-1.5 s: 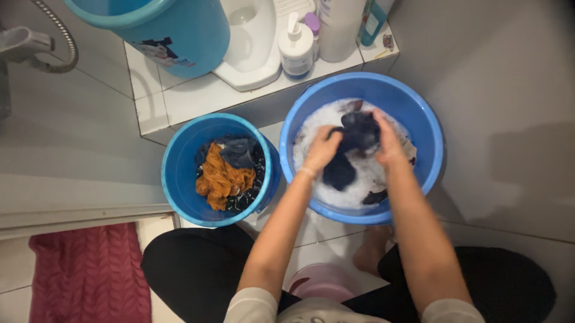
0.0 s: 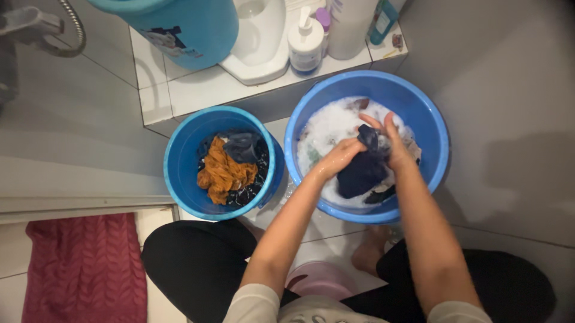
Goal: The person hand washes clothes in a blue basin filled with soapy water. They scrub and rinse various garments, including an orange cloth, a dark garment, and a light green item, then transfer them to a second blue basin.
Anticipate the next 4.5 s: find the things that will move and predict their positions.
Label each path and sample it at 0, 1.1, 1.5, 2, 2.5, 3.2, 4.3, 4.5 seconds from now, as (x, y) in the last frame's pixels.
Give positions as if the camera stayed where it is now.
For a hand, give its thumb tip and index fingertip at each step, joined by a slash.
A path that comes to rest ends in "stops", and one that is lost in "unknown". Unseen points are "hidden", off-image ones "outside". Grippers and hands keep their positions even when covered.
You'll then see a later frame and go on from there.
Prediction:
dark navy garment: (364, 167) (341, 149) (355, 154) (341, 149) (337, 152) (368, 160) (342, 149) (343, 140)
left hand: (361, 147)/(365, 149) (331, 140)/(341, 143) (350, 133)/(353, 133) (340, 139)/(347, 141) (327, 142)/(339, 147) (361, 134)/(367, 136) (332, 139)/(344, 141) (336, 136)/(348, 140)
right hand: (391, 117)/(362, 118) (324, 156)/(329, 164) (376, 119)/(361, 120) (349, 131)/(353, 122) (321, 166)/(326, 170) (389, 118)/(370, 120) (334, 146)/(337, 156) (330, 155)/(334, 162)

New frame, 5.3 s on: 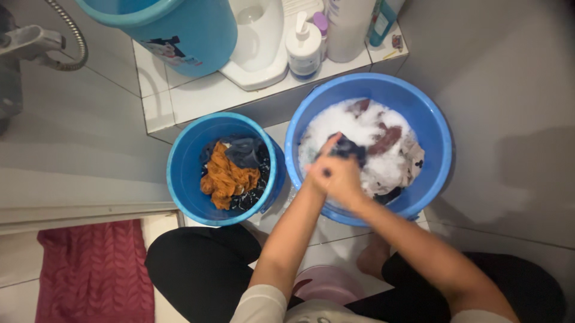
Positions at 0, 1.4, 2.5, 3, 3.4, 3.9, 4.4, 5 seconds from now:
dark navy garment: (347, 150) (342, 141) (369, 131) (341, 142) (343, 142) (345, 142) (338, 135) (353, 152)
left hand: (340, 137)/(353, 140) (338, 140)/(350, 144) (337, 127)/(325, 109) (340, 164)/(341, 151) (341, 143)/(345, 138) (331, 129)/(351, 143) (340, 135)/(348, 137) (347, 136)/(339, 138)
right hand: (319, 166)/(323, 166) (329, 156)/(333, 160) (387, 109)/(391, 102) (357, 150)/(360, 148) (363, 138)/(361, 136) (321, 170)/(319, 166) (323, 150)/(331, 142) (367, 116)/(370, 124)

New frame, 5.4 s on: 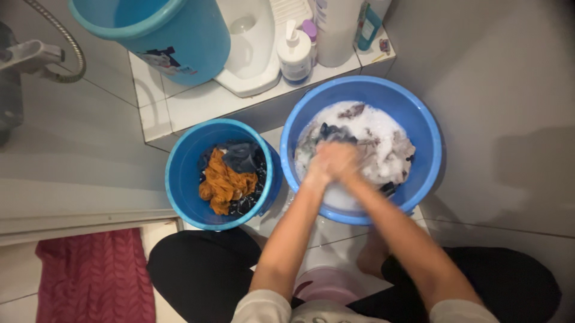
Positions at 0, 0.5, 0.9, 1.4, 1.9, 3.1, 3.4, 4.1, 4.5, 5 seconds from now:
dark navy garment: (335, 135) (350, 151) (352, 145) (362, 110) (384, 134) (238, 173) stops
brown garment: (366, 141) (366, 141) (366, 141) (366, 141) (366, 141) (366, 141) (343, 116) (323, 135) (314, 126) (333, 133)
left hand: (324, 145)/(337, 141) (335, 142)/(343, 142) (333, 129)/(347, 133) (372, 112)/(364, 104) (388, 147)/(388, 123) (326, 148)/(326, 141) (333, 157)/(333, 153) (333, 136)/(343, 135) (321, 132)/(325, 128) (324, 130)/(344, 136)
right hand: (321, 145)/(328, 150) (374, 120)/(364, 121) (350, 128)/(356, 125) (385, 108)/(382, 102) (376, 119)/(362, 113) (331, 180)/(333, 177) (364, 116)/(369, 108) (316, 170)/(324, 167) (326, 138)/(330, 151) (363, 127)/(349, 128)

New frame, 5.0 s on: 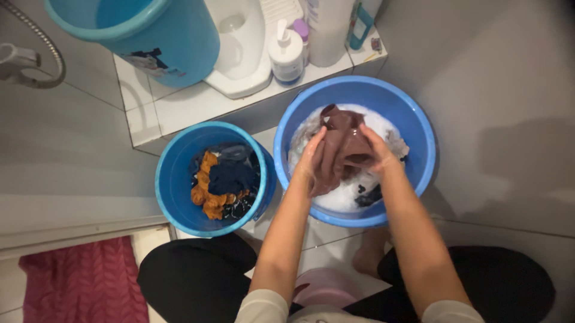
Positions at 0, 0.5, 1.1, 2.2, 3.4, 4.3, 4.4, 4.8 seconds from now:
brown garment: (340, 148) (337, 161) (329, 150) (335, 140) (361, 138) (253, 119) (228, 120) (219, 167)
light green garment: hidden hidden hidden hidden (309, 167) (309, 167) (309, 167) (323, 158)
left hand: (321, 129)/(342, 135) (319, 140)/(301, 131) (312, 134)/(326, 137) (322, 136)/(335, 144) (381, 158)/(385, 151) (236, 107)/(238, 124) (218, 111)/(219, 127) (257, 138)/(255, 133)
right hand: (362, 126)/(347, 126) (343, 157)/(340, 134) (303, 163)/(311, 160) (343, 139)/(340, 121) (379, 128)/(362, 126) (327, 142)/(324, 139) (315, 164)/(314, 158) (339, 137)/(338, 137)

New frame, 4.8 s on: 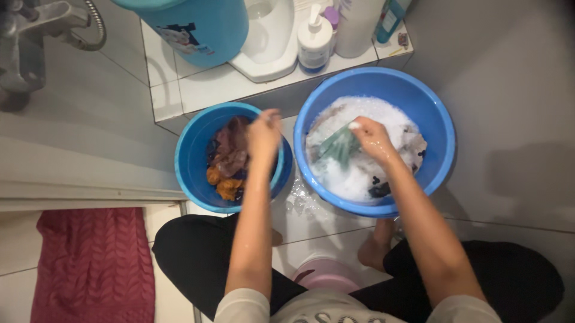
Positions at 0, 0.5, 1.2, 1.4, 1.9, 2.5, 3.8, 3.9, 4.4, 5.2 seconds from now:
light green garment: (339, 145) (393, 113) (372, 114) (363, 119) (350, 135) (353, 128) (372, 129) (379, 126) (383, 93) (365, 129)
left hand: (277, 119)/(274, 115) (341, 129)/(345, 108) (346, 120)/(345, 104) (342, 134)/(343, 123) (333, 126)/(347, 133) (338, 131)/(348, 134) (374, 153)/(373, 134) (365, 134)/(370, 124) (393, 40)/(384, 23) (341, 130)/(352, 141)
right hand: (356, 126)/(354, 126) (482, 73)/(493, 69) (401, 109)/(413, 82) (361, 153)/(359, 122) (320, 170)/(328, 169) (347, 139)/(347, 143) (412, 99)/(406, 94) (425, 93)/(422, 82) (399, 111)/(401, 100) (343, 148)/(340, 150)

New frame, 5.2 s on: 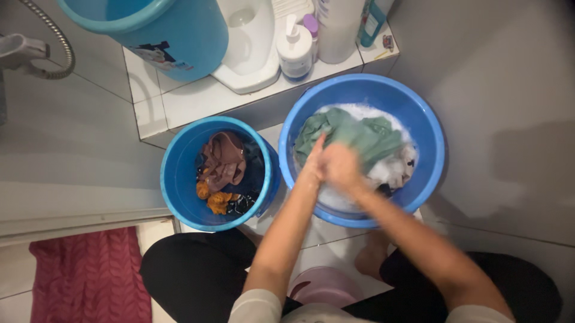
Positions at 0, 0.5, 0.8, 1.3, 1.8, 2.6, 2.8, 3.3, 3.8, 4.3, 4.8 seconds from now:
light green garment: (350, 136) (349, 135) (346, 134) (336, 136) (344, 143) (361, 142) (375, 117) (339, 140) (343, 146) (359, 151) (346, 135)
left hand: (327, 138)/(340, 148) (321, 142)/(335, 146) (327, 143)/(334, 146) (324, 141)/(343, 150) (327, 147)/(338, 146) (360, 139)/(357, 133) (363, 116)/(350, 88) (331, 143)/(337, 140) (327, 140)/(336, 139) (348, 128)/(357, 125) (324, 127)/(322, 130)
right hand: (328, 158)/(325, 160) (317, 173)/(322, 167) (327, 156)/(330, 155) (349, 147)/(348, 134) (317, 164)/(321, 159) (385, 122)/(386, 96) (409, 116)/(394, 87) (360, 119)/(345, 125) (310, 164)/(317, 171) (384, 124)/(368, 125) (361, 130)/(372, 113)

